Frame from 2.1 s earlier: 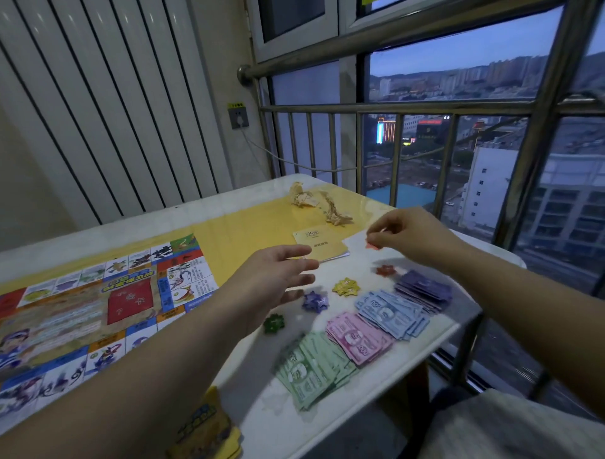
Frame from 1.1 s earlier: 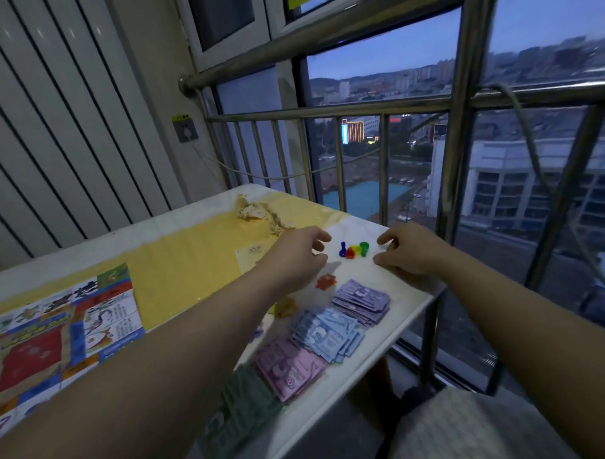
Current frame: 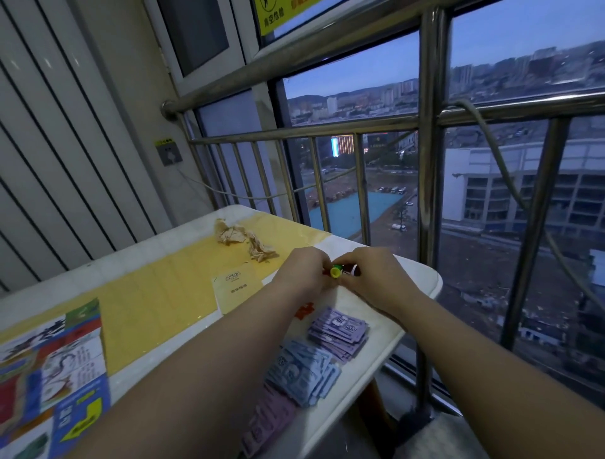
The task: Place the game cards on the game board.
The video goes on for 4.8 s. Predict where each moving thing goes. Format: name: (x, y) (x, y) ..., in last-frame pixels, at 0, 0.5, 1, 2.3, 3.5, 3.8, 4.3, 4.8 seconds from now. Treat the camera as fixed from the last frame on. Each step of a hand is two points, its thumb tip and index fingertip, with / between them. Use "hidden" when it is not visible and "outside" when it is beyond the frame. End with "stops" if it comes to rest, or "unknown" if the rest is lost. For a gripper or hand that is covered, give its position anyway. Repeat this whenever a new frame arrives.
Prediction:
green pawn: (339, 269) (297, 257) outside outside (24, 418) (78, 390) stops
yellow pawn: (336, 273) (294, 262) hidden outside outside outside outside (73, 407)
left hand: (333, 272)/(330, 271) (295, 271)/(294, 268) outside outside outside outside outside outside
right hand: (334, 272)/(327, 263) (294, 268)/(288, 257) outside outside (53, 395)/(74, 371) outside outside (27, 376)/(48, 368)

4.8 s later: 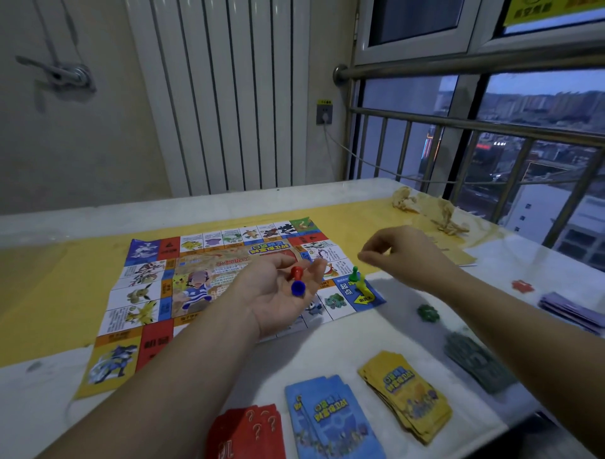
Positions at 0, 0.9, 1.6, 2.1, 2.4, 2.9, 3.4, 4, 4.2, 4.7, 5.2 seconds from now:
red pawn: (296, 274) (310, 245) (371, 283) (367, 292) stops
blue pawn: (298, 288) (370, 259) (379, 293) (376, 299) stops
left hand: (303, 259)/(323, 264) (319, 249)/(332, 245) (367, 284)/(366, 284) (360, 275)/(370, 269) (367, 246)/(371, 239) (379, 261)/(376, 250) (333, 280)/(336, 285) (347, 282)/(336, 272) (304, 310)/(295, 297) outside/(226, 427) outside/(227, 416)
right hand: (355, 252)/(359, 252) (371, 254)/(361, 256) (376, 293)/(377, 289) (374, 292)/(373, 283) (391, 259)/(365, 249) (366, 259)/(335, 231) (394, 273)/(385, 271) (379, 269)/(371, 264) (325, 322)/(311, 309) outside/(238, 405) outside/(214, 417)

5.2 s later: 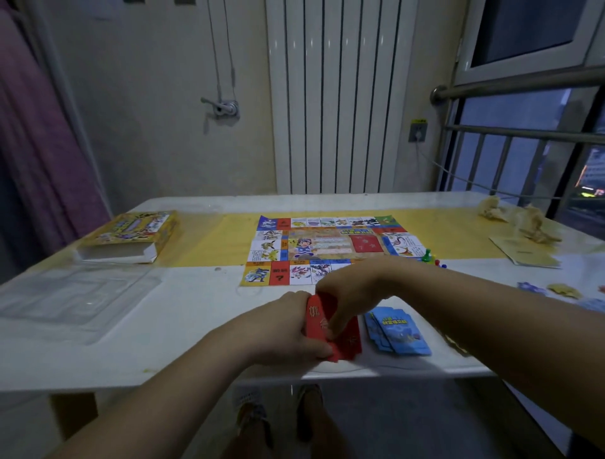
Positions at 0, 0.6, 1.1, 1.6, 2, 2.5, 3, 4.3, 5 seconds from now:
deck of red cards: (333, 328) (280, 294) (282, 296) (306, 236) (337, 193) (352, 188) (363, 235) (367, 243) (367, 243)
left hand: (336, 351)/(326, 305) (269, 300)/(276, 257) (274, 286)/(283, 267) (307, 213)/(333, 220) (337, 174)/(362, 176) (350, 169)/(369, 176) (341, 252)/(340, 248) (391, 333)/(369, 290) (389, 323)/(377, 312)
right hand: (321, 327)/(317, 306) (290, 301)/(285, 253) (290, 297)/(273, 265) (308, 229)/(279, 186) (332, 214)/(323, 156) (344, 206)/(344, 175) (368, 247)/(356, 228) (393, 339)/(366, 300) (395, 337)/(383, 307)

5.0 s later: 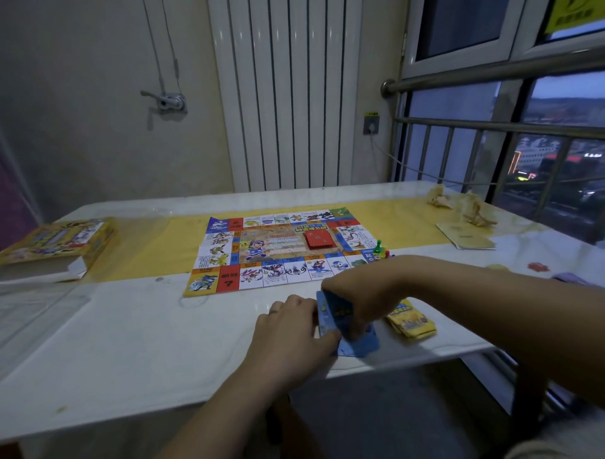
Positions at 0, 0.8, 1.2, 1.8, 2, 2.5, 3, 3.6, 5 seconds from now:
deck of blue cards: (344, 324) (284, 278) (270, 287) (283, 295) (287, 313) (264, 294) (275, 312) (251, 297) (241, 287)
blue character card: hidden hidden hidden hidden hidden hidden hidden (295, 284) (297, 305)
left hand: (337, 321)/(327, 310) (292, 284)/(289, 274) (280, 288)/(290, 283) (286, 277)/(306, 276) (295, 288)/(312, 286) (284, 289)/(296, 278) (277, 302)/(296, 289) (263, 285)/(269, 280) (261, 285)/(256, 258)
right hand: (344, 335)/(332, 305) (344, 344)/(334, 305) (343, 341)/(330, 306) (280, 304)/(263, 234) (270, 339)/(242, 256) (257, 316)/(258, 250) (283, 291)/(277, 285) (299, 273)/(298, 279) (259, 272)/(259, 267)

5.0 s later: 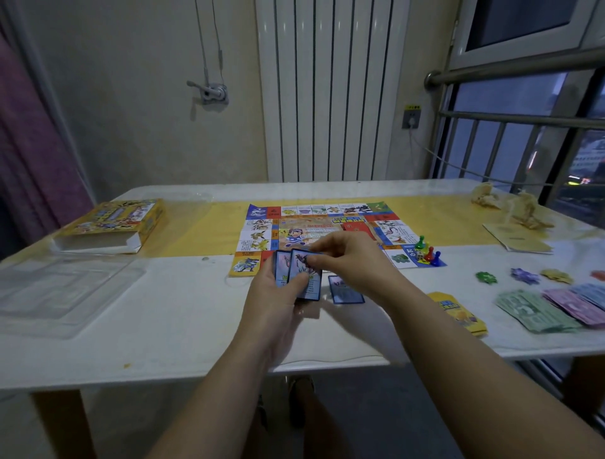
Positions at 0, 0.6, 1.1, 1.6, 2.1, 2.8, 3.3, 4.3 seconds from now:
deck of blue cards: (285, 271) (269, 267) (320, 305) (323, 296) (289, 284) (305, 293) (323, 224) (345, 197)
blue character card: (305, 274) (315, 293) (314, 289) (316, 285) (317, 294) stops
blue character card: hidden hidden hidden hidden (290, 282) (320, 290) (350, 221) (427, 216)
left hand: (307, 270)/(302, 244) (279, 261)/(280, 236) (311, 308)/(330, 281) (314, 300)/(335, 275) (263, 233)/(320, 259) (325, 285)/(331, 274) (355, 223)/(353, 220) (358, 180)/(363, 177)
right hand: (305, 257)/(306, 252) (324, 264)/(324, 256) (335, 295)/(331, 275) (335, 296)/(330, 277) (309, 254)/(312, 270) (326, 273)/(326, 284) (345, 235)/(361, 235) (430, 216)/(426, 213)

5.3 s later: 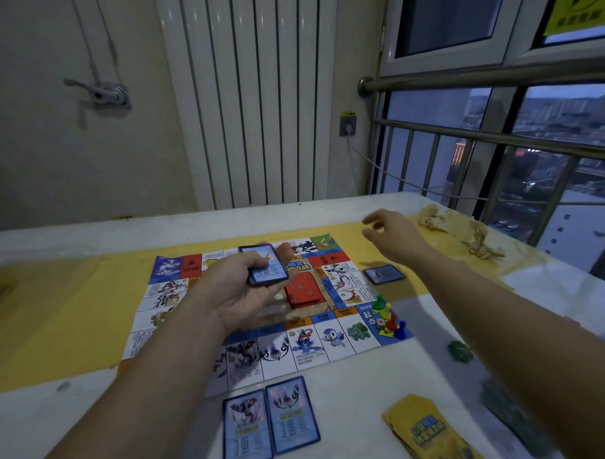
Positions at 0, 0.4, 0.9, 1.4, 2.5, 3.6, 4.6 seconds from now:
deck of blue cards: (264, 264) (263, 261) (245, 237) (284, 241) (296, 270) (38, 275) (101, 292)
blue character card: (264, 263) (269, 261) (274, 257) (395, 256) (397, 290) stops
blue character card: hidden hidden (247, 236) (283, 239) (297, 269) (92, 270) (151, 306)
left hand: (272, 258)/(278, 247) (281, 255)/(285, 236) (270, 234)/(270, 216) (305, 220)/(307, 210) (308, 270)/(315, 251) (84, 263)/(75, 245) (135, 280)/(125, 270)
right hand: (362, 226)/(364, 218) (281, 236)/(288, 246) (271, 235)/(281, 244) (401, 252)/(396, 249) (321, 237)/(323, 247) (102, 254)/(111, 249) (145, 307)/(161, 307)

